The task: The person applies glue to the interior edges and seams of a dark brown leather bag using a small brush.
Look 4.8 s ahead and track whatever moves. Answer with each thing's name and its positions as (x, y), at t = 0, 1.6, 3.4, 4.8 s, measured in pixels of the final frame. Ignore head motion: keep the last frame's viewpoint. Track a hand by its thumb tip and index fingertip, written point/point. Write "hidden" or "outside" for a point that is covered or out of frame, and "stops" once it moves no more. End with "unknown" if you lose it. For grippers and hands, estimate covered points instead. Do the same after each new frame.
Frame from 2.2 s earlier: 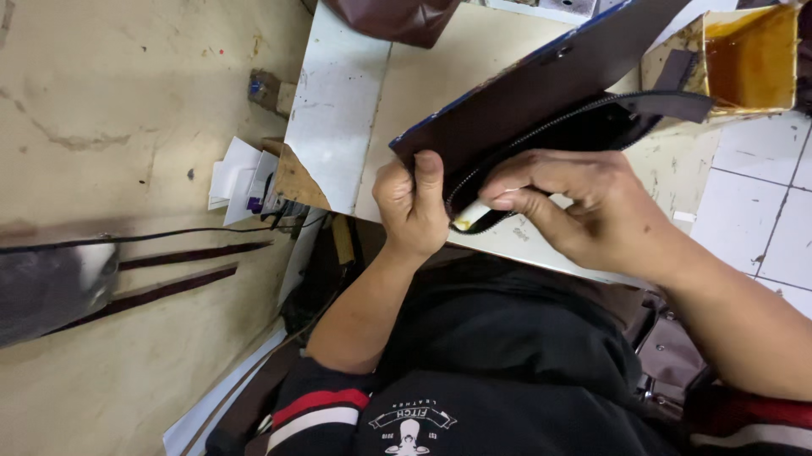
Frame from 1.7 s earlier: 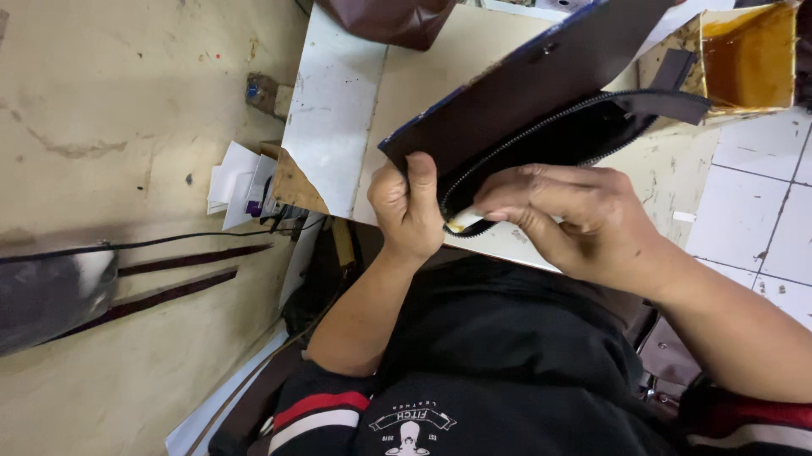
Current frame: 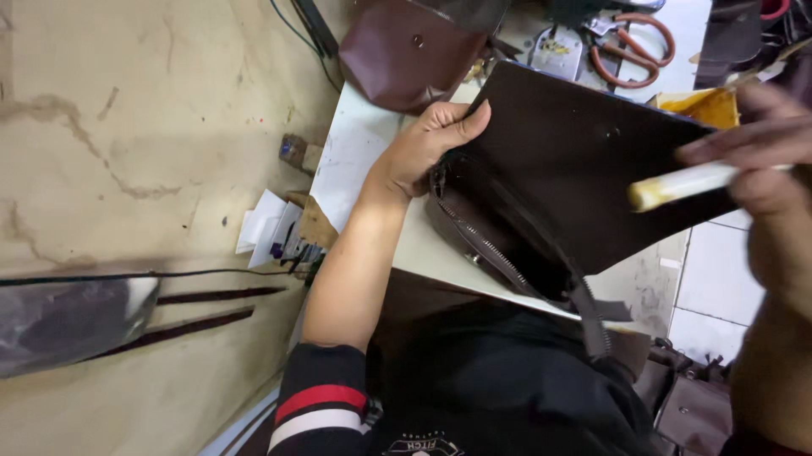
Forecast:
dark brown leather flap bag: (539, 203) (524, 223) (557, 239) (538, 243)
small white glue brush: (685, 185) outside hidden (510, 177)
left hand: (490, 119)/(473, 148) (415, 236)/(407, 199) (455, 204)/(452, 159) (461, 223)/(456, 179)
right hand: (756, 188)/(742, 171) outside (711, 289)/(695, 262) (523, 180)/(519, 175)

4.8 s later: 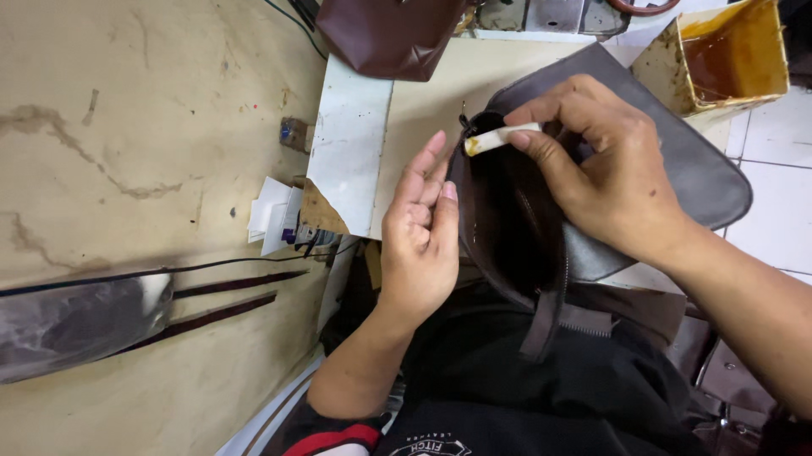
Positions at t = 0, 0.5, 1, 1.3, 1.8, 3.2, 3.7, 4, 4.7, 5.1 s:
dark brown leather flap bag: (539, 209) (542, 208) (542, 207) (543, 206) (535, 199) (546, 181) (543, 192) (545, 200) (549, 225) (548, 218)
small white glue brush: (501, 138) (496, 154) (490, 184) (488, 186) (476, 211) (478, 239) (469, 272) (474, 289) (475, 300) (477, 282)
left hand: (453, 195)/(444, 147) (452, 192)/(435, 137) (452, 190)/(430, 134) (454, 191)/(430, 134) (459, 228)/(419, 164) (445, 213)/(411, 154) (448, 221)/(416, 167) (459, 225)/(427, 168) (459, 224)/(432, 162) (457, 220)/(432, 163)
right hand: (516, 139)/(511, 135) (507, 156)/(502, 146) (503, 186)/(495, 174) (504, 183)/(498, 180) (492, 210)/(487, 205) (499, 234)/(491, 236) (493, 267)/(481, 270) (506, 282)/(489, 289) (513, 312)/(492, 304) (500, 293)/(496, 289)

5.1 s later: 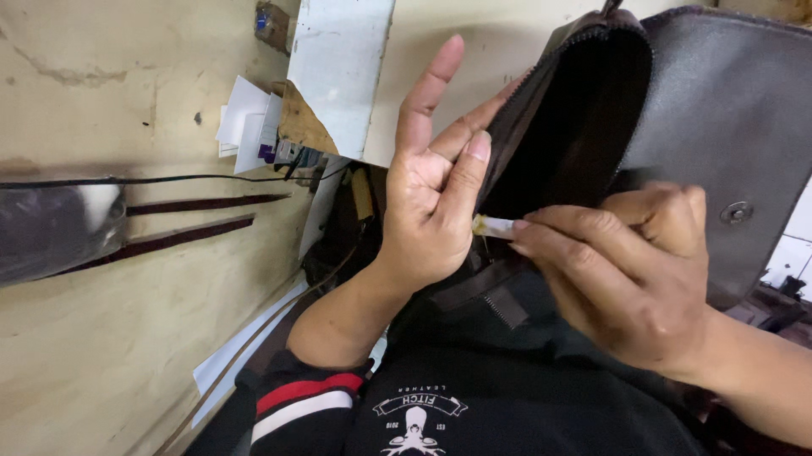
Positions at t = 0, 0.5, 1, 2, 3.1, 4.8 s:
dark brown leather flap bag: (609, 152) (615, 143) (611, 148) (576, 157) (540, 125) (559, 185)
small white glue brush: (497, 228) (504, 206) (499, 237) (676, 122) outside (763, 102)
left hand: (484, 146)/(459, 61) (479, 141)/(446, 56) (481, 140)/(443, 56) (560, 26)/outside (455, 93)/(448, 99) (457, 98)/(474, 127)
right hand: (527, 244)/(520, 238) (536, 241)/(516, 224) (522, 255)/(517, 243) (721, 116)/(721, 101) outside (793, 119)/outside

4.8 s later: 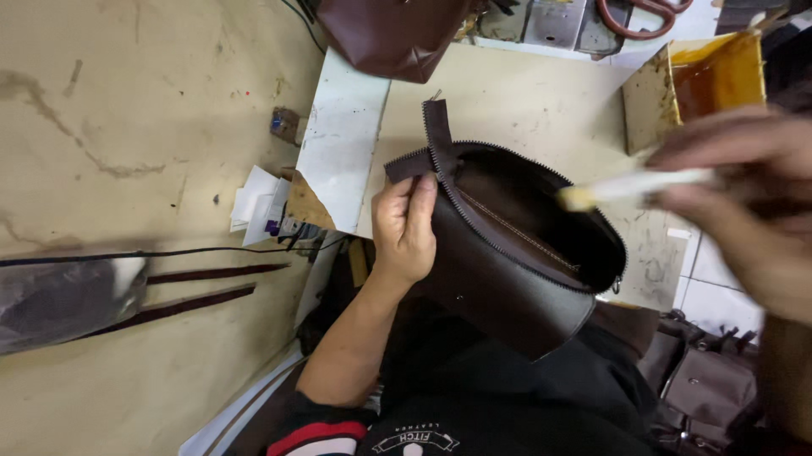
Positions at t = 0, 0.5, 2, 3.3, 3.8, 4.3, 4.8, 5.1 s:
dark brown leather flap bag: (514, 247) (513, 252) (497, 262) (472, 204) (480, 204) (487, 206) (491, 224) (491, 228)
small white glue brush: (634, 186) (488, 178) (474, 224) (713, 86) (764, 94) (621, 173) (472, 160) (468, 178)
left hand: (430, 184)/(445, 204) (437, 195)/(446, 221) (418, 210)/(424, 206) (411, 152)/(417, 146) (420, 150)/(425, 143) (434, 143)/(442, 128) (435, 153)/(446, 148) (433, 155)/(439, 150)
right hand: (655, 197)/(665, 169) (506, 194)/(500, 175) (489, 231)/(471, 218) (717, 75)/(731, 82) (791, 81)/(790, 90) (621, 159)/(606, 157) (497, 148)/(489, 155) (487, 167)/(478, 173)

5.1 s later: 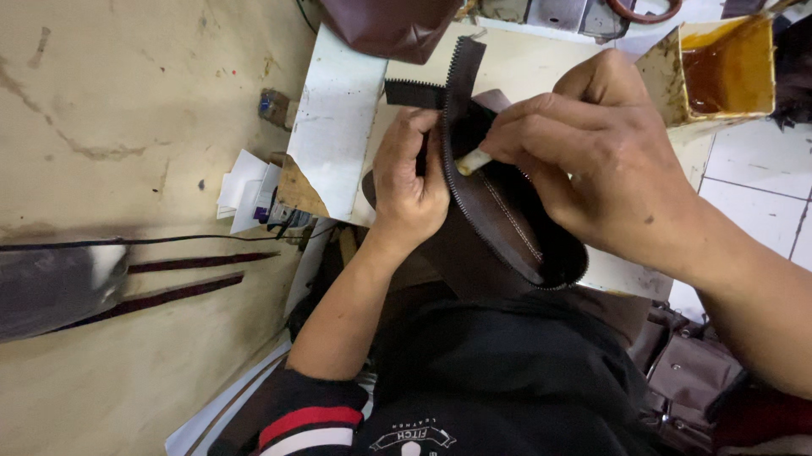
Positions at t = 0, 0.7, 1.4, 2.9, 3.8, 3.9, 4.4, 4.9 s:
dark brown leather flap bag: (495, 215) (501, 219) (503, 205) (533, 221) (547, 218) (546, 219) (465, 193) (359, 204)
small white glue brush: (476, 161) (486, 201) (502, 223) (557, 311) (545, 289) (543, 290) (700, 234) (591, 39)
left hand: (436, 137)/(443, 132) (441, 142)/(450, 137) (443, 144)/(451, 134) (515, 192)/(522, 186) (478, 190)/(522, 192) (480, 187)/(522, 194) (371, 162)/(370, 147) (275, 216)/(244, 204)
right hand: (496, 149)/(487, 156) (523, 185)/(503, 192) (544, 202)/(518, 218) (588, 320)/(564, 304) (595, 309)/(560, 293) (588, 313)/(559, 298) (763, 243)/(758, 249) (570, 126)/(577, 63)

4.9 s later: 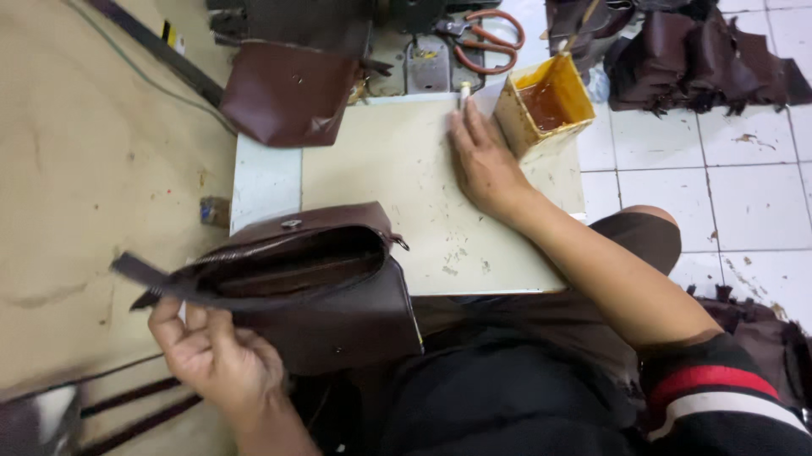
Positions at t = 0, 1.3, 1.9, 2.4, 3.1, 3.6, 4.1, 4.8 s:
dark brown leather flap bag: (298, 279) (722, 396) (677, 367) hidden hidden hidden hidden hidden
reddish-brown leather flap bag: (292, 86) (292, 86) (292, 86) (292, 86) (292, 86) (292, 86) (292, 86) (316, 97)
left hand: (220, 311)/(186, 307) (582, 252)/(585, 231) (521, 248)/(516, 234) (522, 250)/(515, 236) (564, 297)/(570, 284) (481, 244)/(482, 232) (406, 217)/(407, 217) (267, 103)/(250, 103)
right hand: (468, 167)/(454, 120) (752, 410)/(749, 403) (678, 403)/(682, 387) (575, 416)/(570, 413) (666, 340)/(650, 307) (525, 297)/(502, 245) (484, 231)/(461, 199) (457, 227)/(451, 227)

